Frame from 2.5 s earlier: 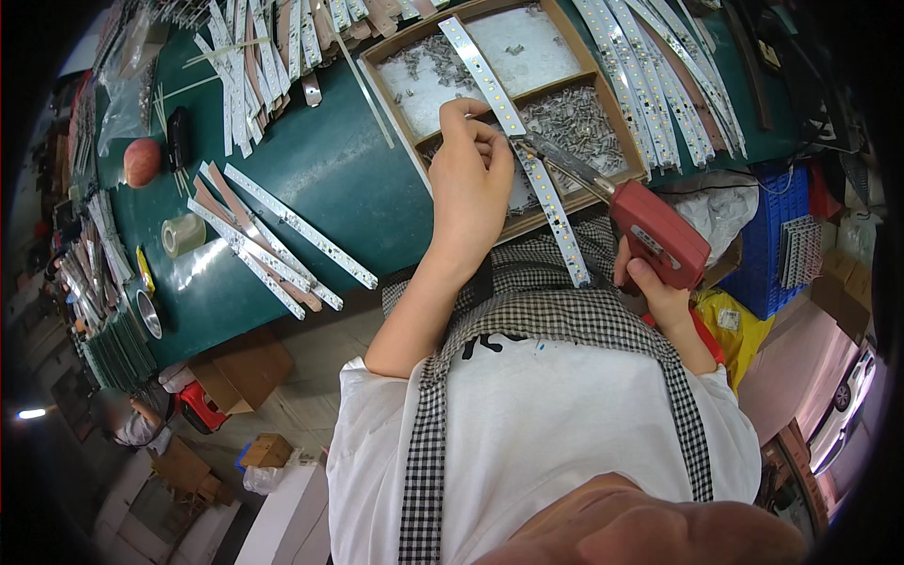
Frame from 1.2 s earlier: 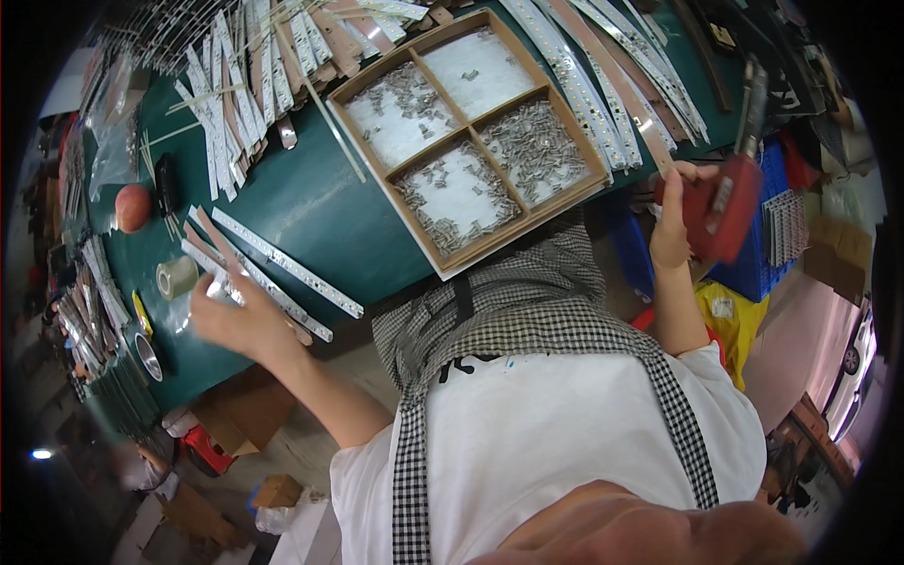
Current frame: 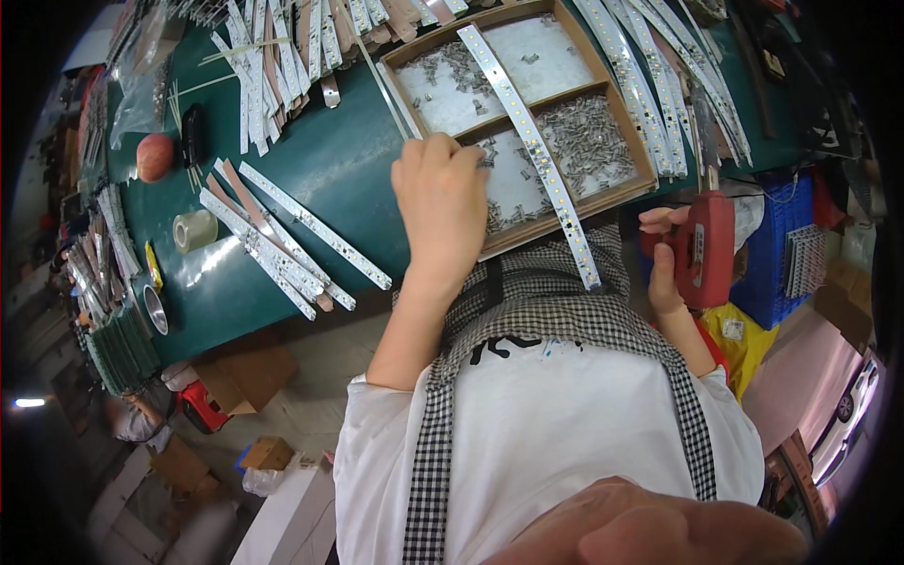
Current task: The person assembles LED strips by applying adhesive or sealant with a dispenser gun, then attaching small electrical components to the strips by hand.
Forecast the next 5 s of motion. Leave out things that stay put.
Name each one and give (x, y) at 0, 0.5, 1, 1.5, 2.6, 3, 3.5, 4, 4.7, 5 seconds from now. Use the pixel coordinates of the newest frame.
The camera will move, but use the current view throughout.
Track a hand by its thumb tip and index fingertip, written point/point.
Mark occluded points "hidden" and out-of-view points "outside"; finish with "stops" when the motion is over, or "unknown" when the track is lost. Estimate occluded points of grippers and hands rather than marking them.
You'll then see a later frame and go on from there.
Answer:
left hand: (479, 171)/(476, 158) (493, 176)/(487, 165) (517, 181)/(513, 166) (514, 147)/(514, 138) (512, 146)/(509, 133) (515, 145)/(503, 123) stops

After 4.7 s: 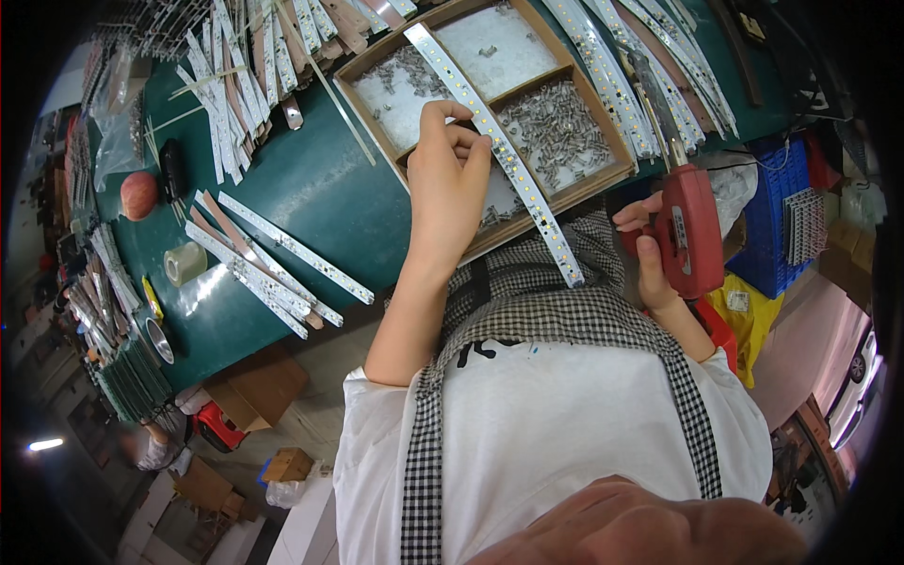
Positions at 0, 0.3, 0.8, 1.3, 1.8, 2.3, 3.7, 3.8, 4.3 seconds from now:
red soldering gun: (689, 212) (686, 218) (678, 223) (665, 218) (643, 214) (636, 218) (756, 106) (769, 111) (719, 202)
white LED strip with copper back: (503, 145) (503, 145) (503, 145) (503, 145) (503, 145) (503, 145) (251, 266) (254, 268) (253, 261)
left hand: (480, 140)/(466, 120) (482, 142)/(464, 118) (479, 139)/(464, 108) (479, 144)/(461, 114) (480, 146)/(463, 114) (480, 145)/(462, 115) (238, 271)/(219, 270) (234, 266)/(208, 270) (575, 150)/(542, 100)
right hand: (634, 237)/(666, 179) (632, 250)/(661, 183) (646, 255)/(639, 202) (646, 266)/(633, 201) (633, 264)/(619, 209) (622, 258)/(615, 215) (723, 111)/(771, 90) (732, 114)/(780, 104) (637, 215)/(669, 187)

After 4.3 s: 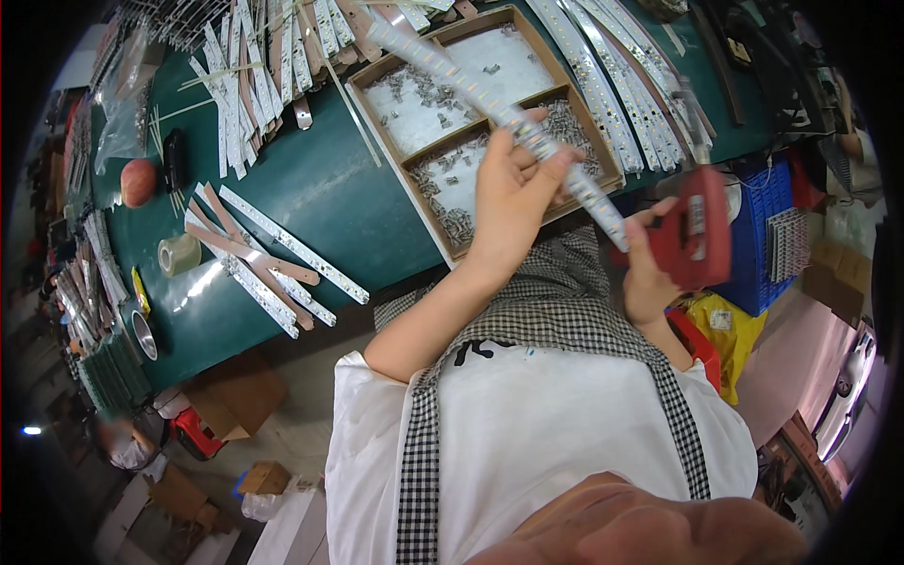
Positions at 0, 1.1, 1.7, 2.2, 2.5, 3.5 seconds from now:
white LED strip with copper back: (516, 123) (500, 153) stops
left hand: (571, 161)/(541, 117) (472, 167)/(464, 155) (477, 154)/(480, 144) stops
right hand: (625, 225)/(656, 199) (658, 219)/(674, 188) (660, 219)/(678, 186) (656, 221)/(675, 185) (653, 222)/(672, 185) (647, 223)/(667, 185)

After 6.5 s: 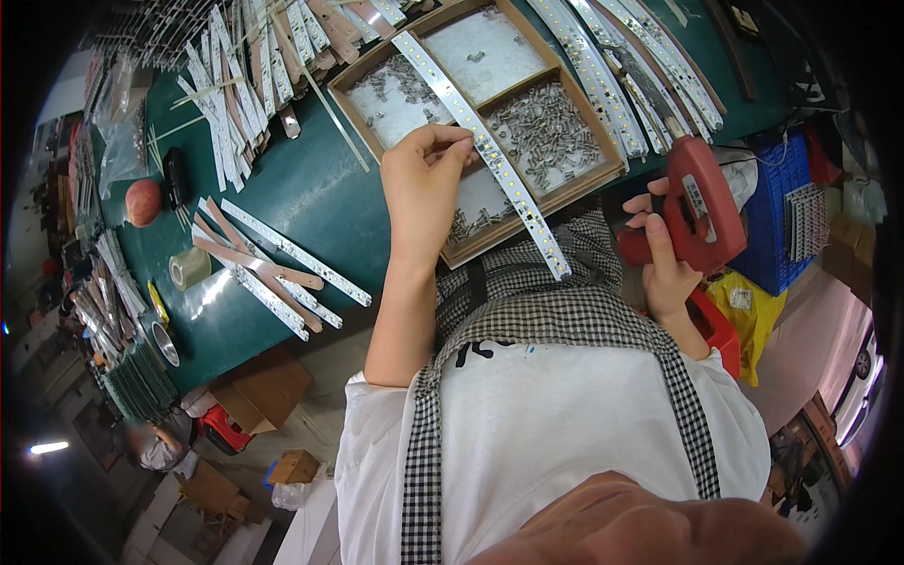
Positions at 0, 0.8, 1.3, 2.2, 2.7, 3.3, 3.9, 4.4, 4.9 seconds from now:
red soldering gun: hidden (698, 189) (698, 190) (698, 194) (695, 189) (695, 192) (648, 206) (532, 139) (537, 138)
left hand: (466, 140)/(467, 134) (462, 139)/(466, 134) (463, 141)/(454, 121) (465, 141)/(449, 107) (467, 138)/(453, 112) (469, 140)/(447, 103) (468, 138)/(445, 105) stops

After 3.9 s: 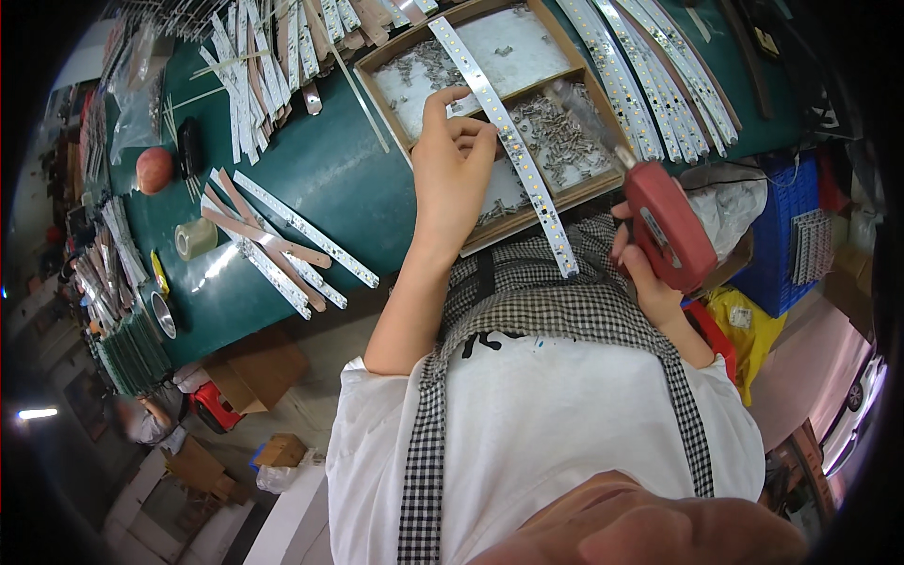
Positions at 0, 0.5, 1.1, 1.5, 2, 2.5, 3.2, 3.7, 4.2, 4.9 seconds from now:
red soldering gun: (661, 209) (553, 134) (557, 134) (554, 136) (661, 201) (644, 213) (639, 220) (660, 214) (761, 209) (766, 127)
white LED strip with copper back: (513, 140) (513, 140) (513, 140) (513, 140) (513, 140) (513, 140) (513, 140) (513, 140) (516, 139) (295, 227)
left hand: (488, 130)/(468, 96) (496, 129)/(471, 99) (492, 123)/(470, 102) (492, 129)/(470, 102) (483, 134)/(463, 105) (488, 140)/(468, 106) (490, 140)/(470, 106) (492, 140)/(470, 104) (494, 138)/(467, 106) (291, 227)/(268, 222)
right hand: (619, 248)/(647, 176) (549, 185)/(571, 107) (554, 184)/(580, 107) (551, 187)/(573, 109) (619, 243)/(636, 177) (626, 252)/(621, 209) (608, 262)/(621, 196) (633, 257)/(632, 202) (709, 223)/(737, 181) (731, 134)/(775, 118)

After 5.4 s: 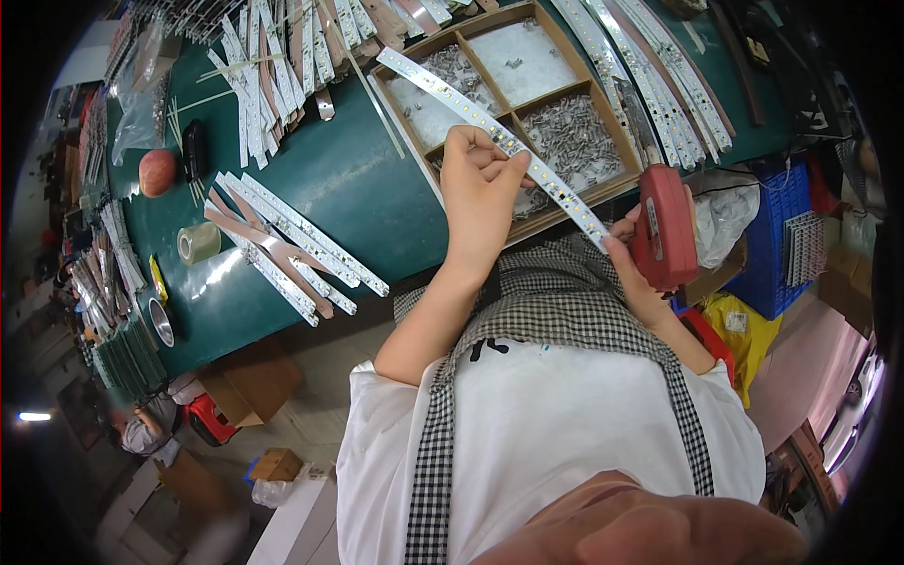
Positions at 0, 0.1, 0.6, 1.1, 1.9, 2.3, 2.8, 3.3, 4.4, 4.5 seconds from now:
red soldering gun: (664, 212) (678, 215) (703, 201) (707, 201) (713, 203) (712, 200) (710, 201) stops
left hand: (525, 158)/(495, 143) (526, 166)/(501, 151) (490, 167)/(483, 157) (485, 162)/(482, 149) (453, 194)/(455, 173) (469, 177)/(462, 159) (470, 175)/(458, 163) (466, 176)/(453, 167) (498, 141)/(496, 137) (498, 142)/(496, 138)
right hand: (616, 237)/(664, 188) (623, 237)/(678, 186) (655, 220)/(675, 187) (655, 223)/(674, 188) (662, 223)/(675, 190) (665, 220)/(678, 191) (662, 222)/(677, 189) (662, 224)/(676, 189) (651, 227)/(668, 187) (651, 228)/(668, 188)

